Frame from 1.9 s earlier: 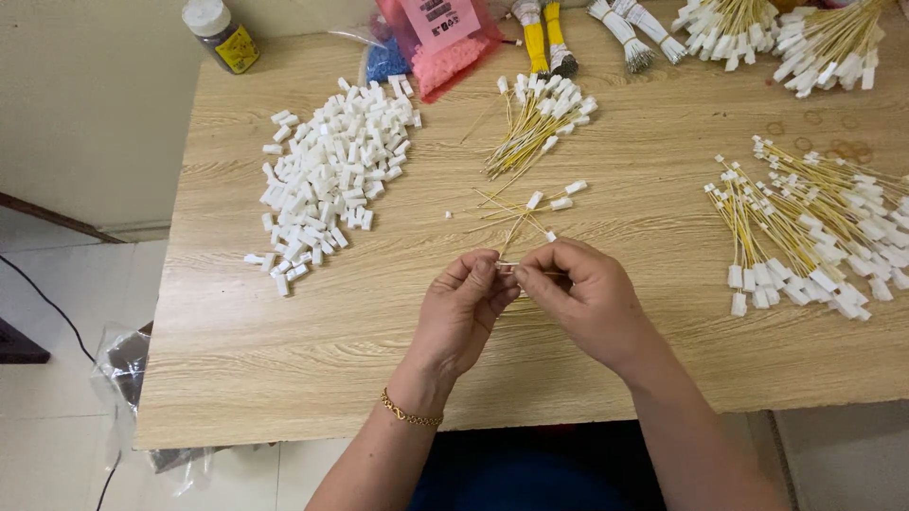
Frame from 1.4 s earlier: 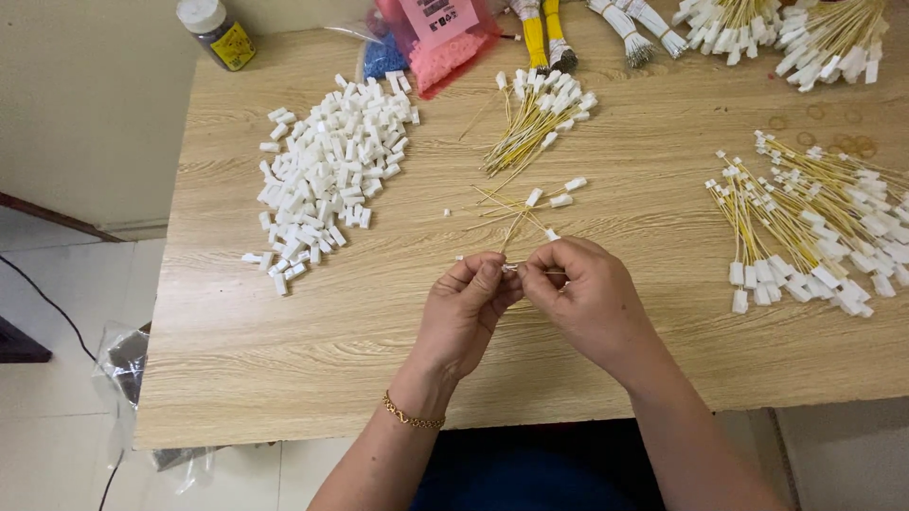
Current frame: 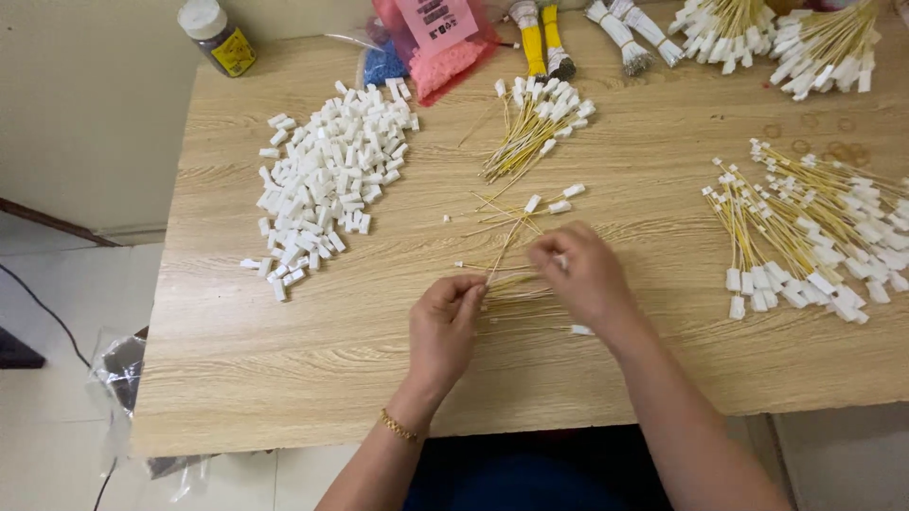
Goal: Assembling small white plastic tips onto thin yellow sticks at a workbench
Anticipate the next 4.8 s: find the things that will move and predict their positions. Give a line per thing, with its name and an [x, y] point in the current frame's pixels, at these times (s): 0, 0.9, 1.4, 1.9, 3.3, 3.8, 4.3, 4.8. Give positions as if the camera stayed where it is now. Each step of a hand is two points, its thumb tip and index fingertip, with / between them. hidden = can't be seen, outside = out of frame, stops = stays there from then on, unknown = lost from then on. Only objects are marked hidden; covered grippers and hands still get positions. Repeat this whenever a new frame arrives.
yellow stick with white tip: [521, 216] [524, 238] [558, 264] [548, 258] [547, 264] [551, 274] [552, 278] [551, 282]
left hand: [483, 288]/[486, 283] [524, 266]/[507, 228] [493, 276]/[499, 287] [472, 273]/[477, 281] [447, 221]/[442, 221] [491, 259]/[496, 243] [495, 270]/[502, 261] [501, 275]/[503, 268]
right hand: [533, 259]/[534, 256] [559, 250]/[558, 231] [600, 258]/[601, 237] [602, 254]/[604, 231] [520, 259]/[521, 262] [526, 271]/[525, 276] [530, 280]/[532, 287] [526, 283]/[532, 293]

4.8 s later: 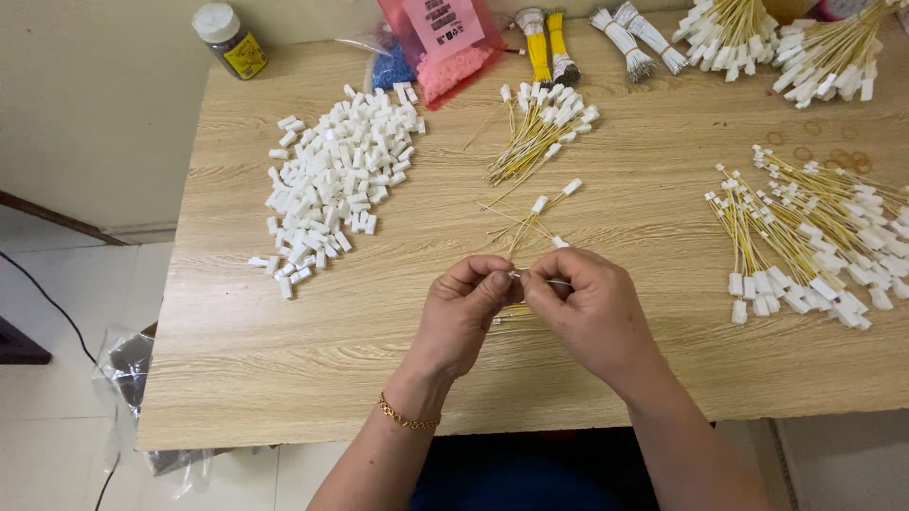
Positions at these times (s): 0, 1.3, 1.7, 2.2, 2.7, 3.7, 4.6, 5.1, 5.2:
small bunch of yellow sticks tipped at both ends: hidden hidden hidden hidden [522, 301] [529, 331] [522, 346] [733, 228] [735, 219]
left hand: [504, 274]/[507, 267] [499, 270]/[503, 264] [504, 271]/[508, 267] [501, 276]/[503, 270] [463, 289]/[464, 273] [498, 227]/[495, 223] [503, 231]/[496, 226] [498, 236]/[499, 232] [500, 238]/[501, 234]
right hand: [529, 281]/[535, 291] [525, 274]/[529, 274] [527, 274]/[537, 282] [520, 279]/[521, 280] [533, 347]/[537, 261] [546, 333]/[543, 324] [549, 343]/[543, 341] [726, 253]/[724, 243] [738, 242]/[742, 237]

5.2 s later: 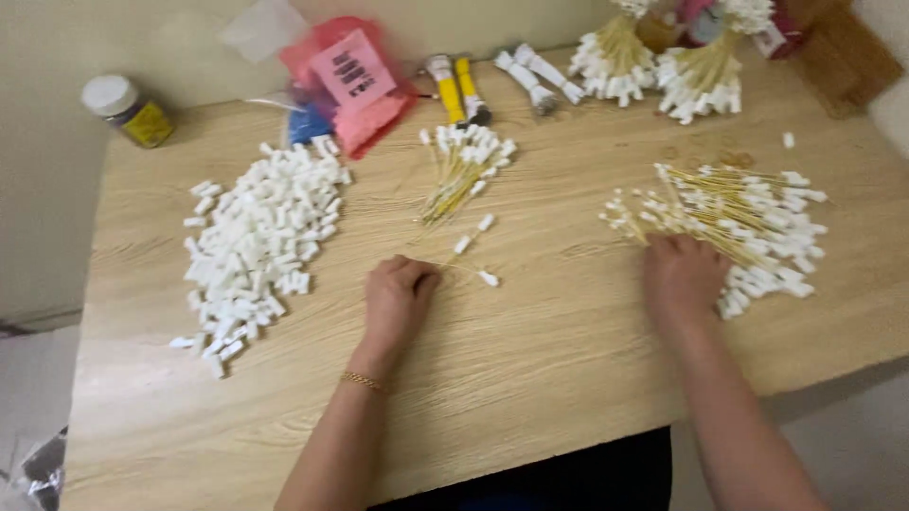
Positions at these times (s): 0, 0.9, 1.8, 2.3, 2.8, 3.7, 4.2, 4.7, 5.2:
red plastic bag of tips: [351, 82] [351, 82] [351, 82] [352, 80] [358, 91] [430, 246] [461, 290] [448, 316] [453, 319]
loose pile of yellow sticks tipped at one end: [464, 169] [464, 169] [474, 205] [474, 231] stops
small bunch of yellow sticks tipped at both ends: [646, 231] [648, 257] stops
few loose yellow sticks with white tips: [453, 261] [464, 274] stops
left hand: [438, 278]/[438, 274] [443, 276]/[439, 273] [439, 270]/[437, 262] [341, 122]/[311, 112] [337, 101]/[326, 100] [374, 285]/[381, 281] [414, 339]/[411, 315] [323, 320]/[358, 290] [330, 312]/[367, 290]
right hand: [653, 250]/[656, 245] [506, 234]/[493, 226] [433, 226]/[423, 209] [563, 315]/[565, 329] [563, 266]/[550, 278] [467, 360]/[466, 323] [492, 325]/[466, 309] [475, 325]/[474, 304] [483, 323]/[479, 303]

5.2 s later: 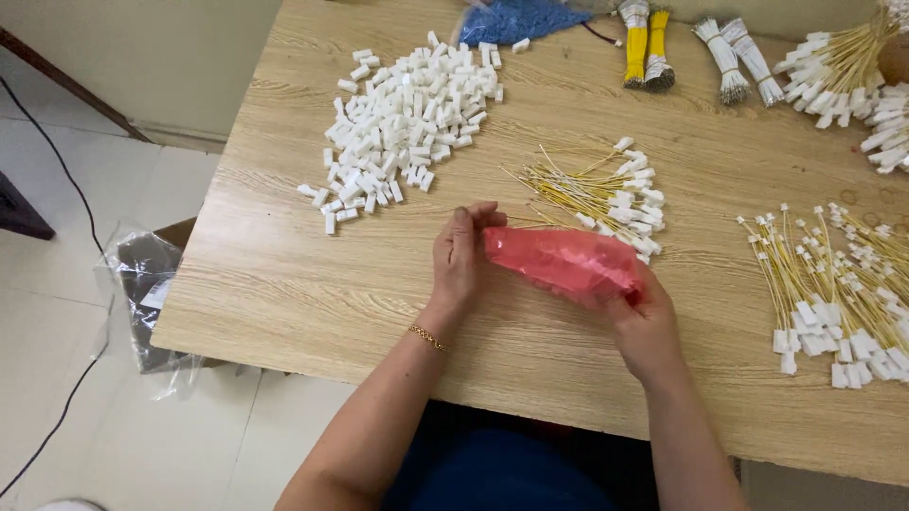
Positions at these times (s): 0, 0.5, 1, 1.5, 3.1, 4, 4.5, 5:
red plastic bag of tips: [565, 264] [581, 261] [597, 265] [611, 269] outside stops
pair of yellow wire bundles: [646, 47] [646, 47] [646, 47] [646, 47] [646, 47] [646, 47] [646, 47] [684, 68]
left hand: [460, 210]/[496, 204] [456, 208]/[492, 206] [457, 208]/[491, 203] [455, 208]/[489, 202] [551, 81]/[554, 29] [458, 230]/[453, 200] [660, 94]/[653, 51] [687, 118]/[682, 97]
right hand: [599, 278]/[604, 257] [619, 274]/[623, 253] [636, 275]/[639, 260] [641, 277]/[643, 257] unknown

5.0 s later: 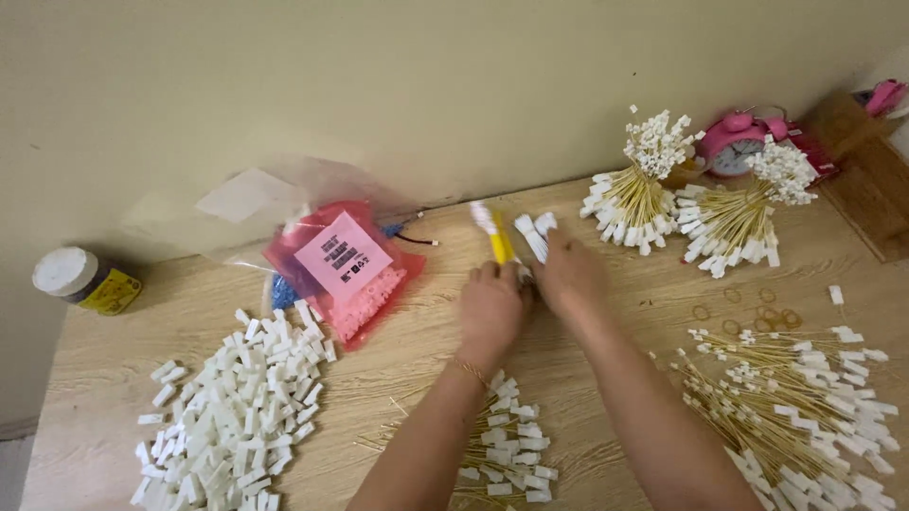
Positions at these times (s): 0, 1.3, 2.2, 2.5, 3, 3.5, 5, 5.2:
tied sheaf of white-tipped yellow sticks: [642, 185] [427, 214] [432, 218] [434, 208] [405, 215] [390, 221] [392, 250] [392, 250]
tied sheaf of white-tipped yellow sticks: [744, 207] [744, 207] [670, 149] [543, 166] [482, 198] [455, 208] [478, 238] [478, 238]
pair of yellow wire bundles: [500, 244] [576, 287] stops
pair of white wire bundles: [543, 241] [629, 297] stops
left hand: [523, 290]/[510, 269] [560, 331]/[559, 312] [466, 300]/[464, 265] [450, 215]/[381, 186] [407, 210]/[389, 215] [403, 220]/[374, 208] outside outside
right hand: [533, 261]/[550, 244] [442, 217]/[489, 161] [687, 138]/[705, 138] [556, 160]/[548, 193] [478, 193]/[493, 205] [461, 215]/[475, 191] [541, 323]/[574, 271] [542, 461]/[548, 417]

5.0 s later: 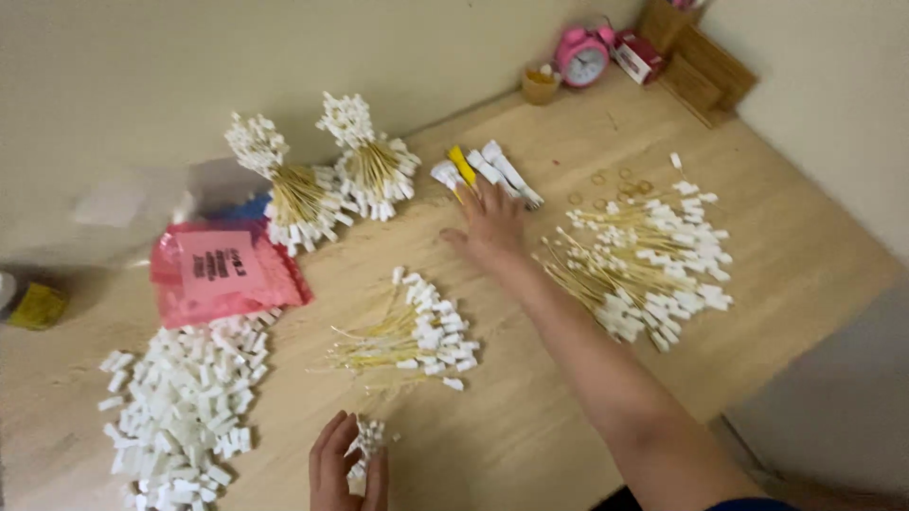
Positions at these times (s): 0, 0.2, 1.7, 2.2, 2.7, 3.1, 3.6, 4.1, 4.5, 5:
yellow stick with white tip: hidden hidden [445, 369] [455, 421] [452, 452] [444, 488] [457, 437] [456, 444] [479, 420] [475, 442]
left hand: [379, 454]/[354, 420] [399, 461]/[379, 425] outside [441, 459]/[429, 412] [393, 490]/[401, 492] [426, 498]/[429, 505] [406, 438]/[399, 434] [411, 459]/[415, 457] [427, 489]/[429, 479] [418, 493]/[408, 466]
right hand: [443, 232]/[460, 183] [461, 334]/[460, 300] [482, 372]/[486, 357] [484, 415]/[475, 409] [504, 427]/[493, 417] [438, 490]/[433, 491] [449, 441]/[446, 437] [440, 448]/[440, 443] [463, 426]/[465, 425] [459, 447]/[458, 445]

